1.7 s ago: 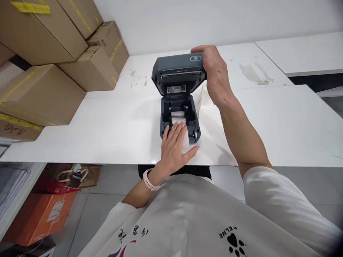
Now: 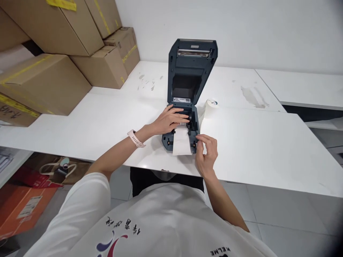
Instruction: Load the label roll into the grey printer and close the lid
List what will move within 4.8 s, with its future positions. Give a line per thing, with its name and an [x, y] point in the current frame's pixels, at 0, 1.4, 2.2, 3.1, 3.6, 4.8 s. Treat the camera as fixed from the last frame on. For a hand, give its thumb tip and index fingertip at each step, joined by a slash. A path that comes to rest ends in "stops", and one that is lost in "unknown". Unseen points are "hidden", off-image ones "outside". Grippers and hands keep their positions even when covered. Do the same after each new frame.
grey label printer's hinged lid: [191, 70] [191, 70] [191, 70] [185, 119] [184, 123] [184, 124]
left hand: [180, 122]/[190, 124] [176, 125]/[193, 120] [177, 127]/[192, 122] [152, 138]/[148, 121] [176, 134]/[166, 118] [169, 147]/[173, 162]
right hand: [201, 142]/[196, 137] [183, 139]/[181, 137] [181, 147]/[178, 142] [216, 131]/[196, 118] [197, 145]/[188, 135] [188, 145]/[189, 131]

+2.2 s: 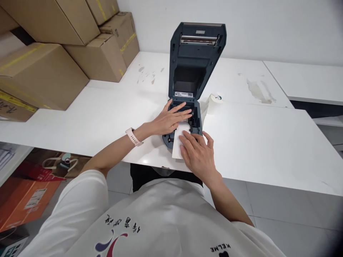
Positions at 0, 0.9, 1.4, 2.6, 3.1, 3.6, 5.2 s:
grey label printer's hinged lid: [195, 59] [187, 115] [185, 119] [185, 120] [193, 69] [193, 63] [193, 63]
large white label roll: [215, 104] [215, 104] [215, 104] [215, 104] [215, 104] [215, 104] [182, 111]
left hand: [178, 123]/[194, 118] [151, 136]/[148, 118] [177, 132]/[167, 115] [169, 145]/[174, 160] [175, 122]/[168, 102] [171, 121]/[168, 100] [173, 119]/[162, 100]
right hand: [182, 145]/[179, 139] [220, 129]/[198, 115] [199, 144]/[190, 133] [190, 144]/[191, 129] [218, 39]/outside [181, 123]/[174, 119] [181, 123]/[179, 109]

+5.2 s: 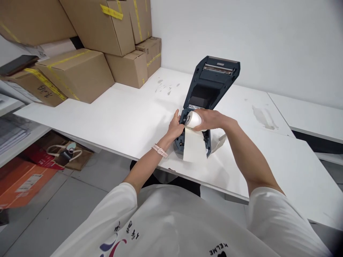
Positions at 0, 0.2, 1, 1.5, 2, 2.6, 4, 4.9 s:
grey label printer's hinged lid: [211, 83] [211, 83] [211, 83] [211, 82] [204, 119] [199, 126] [200, 128] [213, 82]
left hand: [185, 127]/[177, 109] [185, 127]/[177, 109] [184, 129]/[180, 115] [187, 135]/[178, 122] [177, 132]/[174, 125] [186, 135]/[180, 127] [177, 142]/[176, 132] [183, 129]/[183, 113]
right hand: [193, 130]/[192, 119] [191, 131]/[190, 120] [189, 147]/[185, 138] [232, 77]/[238, 66] [220, 128]/[213, 133] [211, 143]/[198, 135] [205, 154]/[216, 140] [205, 105]/[206, 92]

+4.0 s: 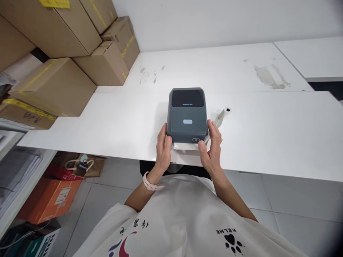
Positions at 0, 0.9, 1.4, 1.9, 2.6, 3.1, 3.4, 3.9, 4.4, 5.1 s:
grey label printer's hinged lid: [188, 114] [190, 54] stops
small white label roll: [225, 113] [225, 113] [225, 113] [225, 113] [198, 110] [181, 109] [180, 116] [181, 116] stops
large white label roll: [185, 111] [185, 111] [201, 103] [226, 91] [220, 95] stops
left hand: [167, 136]/[166, 124] [174, 118]/[171, 101] [170, 116]/[173, 105] [173, 118]/[173, 101] [173, 119]/[173, 102] [174, 118]/[172, 101] [177, 115]/[172, 101] [179, 115]/[172, 101] [180, 114]/[172, 100] [182, 131]/[167, 116]
right hand: [199, 142]/[209, 123] [187, 86]/[186, 70] [198, 111]/[190, 82] [221, 96]/[222, 76] unknown

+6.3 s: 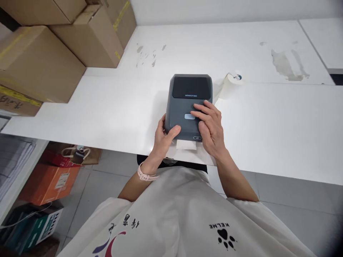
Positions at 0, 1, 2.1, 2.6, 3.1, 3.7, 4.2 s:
grey label printer's hinged lid: [190, 106] [188, 108] [198, 31] stops
small white label roll: hidden hidden [181, 110] [239, 107] [235, 110] stops
large white label roll: [232, 84] [232, 84] [232, 84] [232, 84] [230, 82] [182, 97] [184, 105]
left hand: [179, 127]/[170, 113] [163, 136]/[172, 150] [174, 109]/[168, 84] [172, 110]/[168, 87] [173, 111]/[164, 87] stops
right hand: [202, 122]/[188, 112] [193, 139]/[195, 117] [186, 112]/[175, 107] [234, 114]/[234, 104] [225, 85]/[231, 70] [181, 111]/[175, 95] [182, 114]/[174, 92]

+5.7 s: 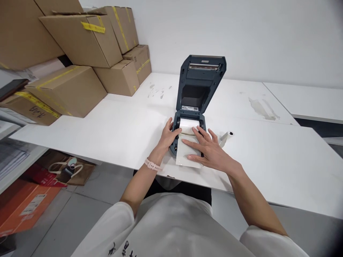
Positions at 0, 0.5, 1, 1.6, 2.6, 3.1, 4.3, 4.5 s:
grey label printer's hinged lid: [199, 83] [199, 83] [199, 83] [199, 83] [192, 130] [192, 130] [199, 109] [199, 89]
left hand: [182, 129]/[172, 118] [184, 138]/[173, 125] [184, 138]/[173, 125] [184, 139]/[172, 126] [181, 135]/[171, 124] [181, 157]/[177, 168] [173, 124]/[171, 112] [179, 129]/[175, 112]
right hand: [188, 157]/[182, 141] [190, 160]/[189, 146] [185, 160]/[189, 147] [233, 79]/[237, 65] [207, 144]/[197, 136] [204, 145]/[195, 134] [217, 128]/[226, 105] [213, 85]/[229, 62]

